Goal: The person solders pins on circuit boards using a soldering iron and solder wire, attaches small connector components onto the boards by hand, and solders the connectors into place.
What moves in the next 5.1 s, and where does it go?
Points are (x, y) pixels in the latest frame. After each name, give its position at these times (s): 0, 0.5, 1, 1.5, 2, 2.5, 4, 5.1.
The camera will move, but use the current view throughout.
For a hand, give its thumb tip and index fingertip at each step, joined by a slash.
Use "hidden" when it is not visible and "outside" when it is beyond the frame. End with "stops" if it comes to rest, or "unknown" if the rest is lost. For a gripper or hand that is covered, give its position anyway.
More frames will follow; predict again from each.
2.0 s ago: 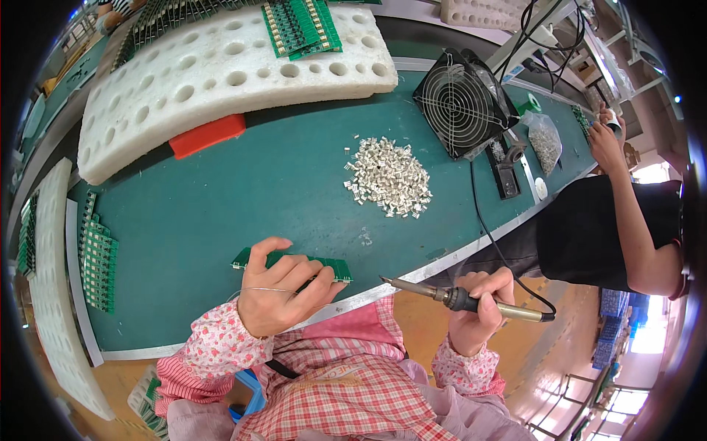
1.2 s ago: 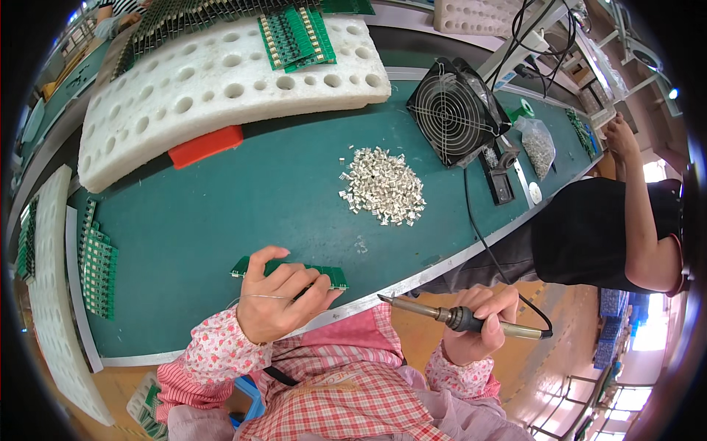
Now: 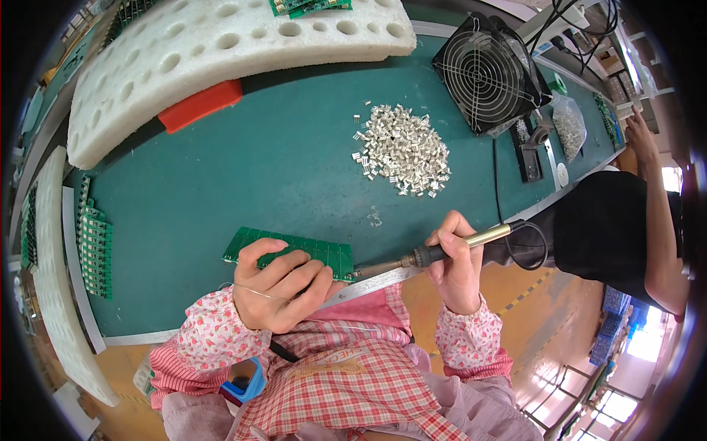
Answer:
green circuit board panel: (292, 252) (292, 252) (293, 247) (295, 252) (292, 256) (302, 273) (301, 267) (299, 268)
soldering iron: (429, 255) (425, 249) (405, 242) (381, 238) (379, 239) (378, 244) (449, 275) (417, 308)
thin solder wire: (253, 290) (253, 291) (259, 281) (236, 298) (196, 253) (214, 329) (283, 312) (281, 311)
left hand: (330, 278)/(326, 274) (331, 281)/(327, 277) (336, 267)/(329, 263) (308, 280)/(300, 263) (231, 263)/(235, 245) (250, 304)/(255, 291) (343, 308)/(329, 310) (336, 312)/(326, 314)
right hand: (443, 228)/(444, 244) (438, 221)/(437, 240) (387, 263)/(392, 228) (355, 276)/(366, 220) (359, 280)/(364, 222) (374, 281)/(362, 236) (426, 281)/(438, 268) (418, 312)/(422, 299)

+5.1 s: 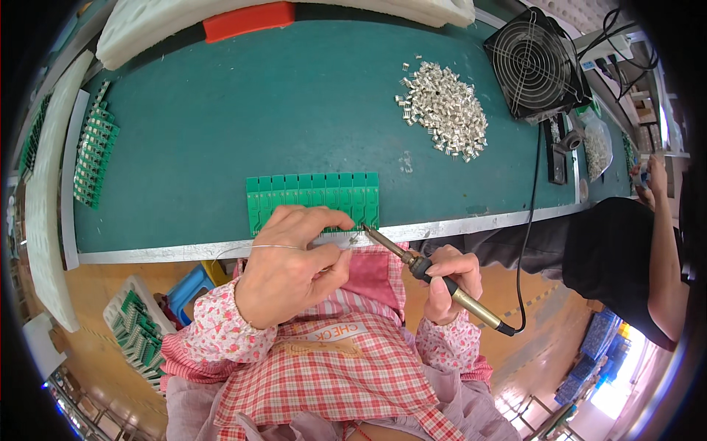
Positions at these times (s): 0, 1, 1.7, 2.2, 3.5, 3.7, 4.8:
soldering iron: (431, 275) (435, 275) (443, 271) (429, 274) (425, 274) (420, 277) (415, 276)
thin solder wire: (279, 246) (274, 240) (279, 239) (273, 237) (256, 244) stops
left hand: (343, 259)/(329, 260) (338, 259)/(319, 264) (341, 256)/(324, 261) (336, 258)/(321, 261) (321, 253)/(304, 257) stops
right hand: (432, 279)/(438, 266) (439, 280)/(443, 267) (443, 277)/(450, 265) (427, 279)/(433, 265) (420, 277)/(429, 262) (416, 279)/(422, 264) (414, 281)/(421, 266)

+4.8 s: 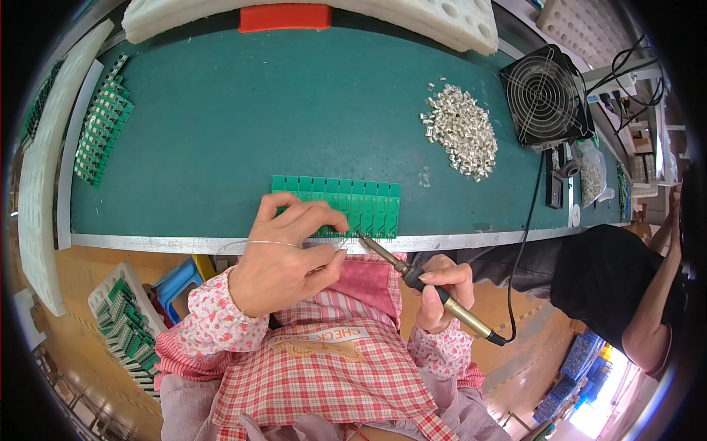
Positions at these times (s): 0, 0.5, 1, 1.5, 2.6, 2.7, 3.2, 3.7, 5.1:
soldering iron: (425, 283) (418, 282) (414, 286) (428, 284) (411, 283) (412, 282) (412, 282) (415, 248) (427, 200)
thin solder wire: (274, 243) (271, 240) (273, 240) (267, 238) (253, 258) (252, 259) (253, 258) (257, 237) (261, 216)
left hand: (336, 256)/(318, 262) (333, 257)/(316, 261) (333, 256)/(319, 259) (329, 257)/(314, 260) (308, 258)/(296, 257) (308, 258)/(296, 257) (308, 259)/(294, 262) (312, 252)/(291, 251) (323, 218)/(313, 206)
right hand: (424, 288)/(430, 275) (418, 287)/(425, 273) (415, 290)/(420, 278) (430, 293)/(436, 277) (410, 289)/(418, 272) (409, 288)/(417, 271) (410, 288)/(417, 272) (390, 271)/(405, 239) (388, 225)/(421, 176)

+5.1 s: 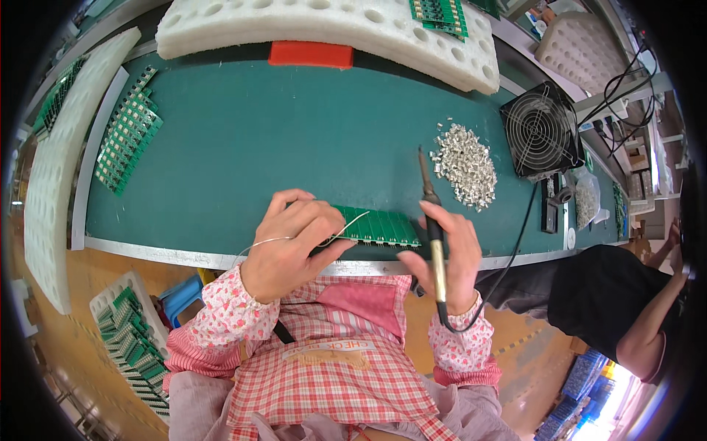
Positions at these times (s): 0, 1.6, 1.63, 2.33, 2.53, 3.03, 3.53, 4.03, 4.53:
green circuit board panel: (360, 225) (358, 231) (358, 231) (358, 229) (358, 229) (354, 188) (258, 164) (325, 198) (332, 204)
soldering iron: (434, 228) (447, 244) (447, 243) (455, 233) (442, 237) (451, 268) (370, 258) (429, 178) (402, 163)
thin solder wire: (287, 238) (300, 274) (299, 274) (299, 273) (293, 261) (266, 160) (213, 146) (299, 145) (310, 157)
small silver connector: (385, 268) (385, 268) (385, 268) (385, 268) (385, 268) (385, 268) (375, 235) (364, 197) (343, 181)
left hand: (342, 243)/(336, 232) (337, 253)/(334, 256) (337, 252)/(334, 257) (339, 252)/(333, 255) (344, 250)/(337, 246) (342, 188)/(323, 176) (235, 158)/(232, 154) (316, 159)/(316, 165) (333, 172)/(326, 173)
right hand: (399, 250)/(430, 207) (466, 231)/(451, 237) (466, 228)/(452, 235) (467, 234)/(454, 226) (419, 256)/(431, 235) (407, 291)/(419, 272) (345, 267)/(349, 262) (369, 203)/(406, 181) (348, 185)/(378, 156)

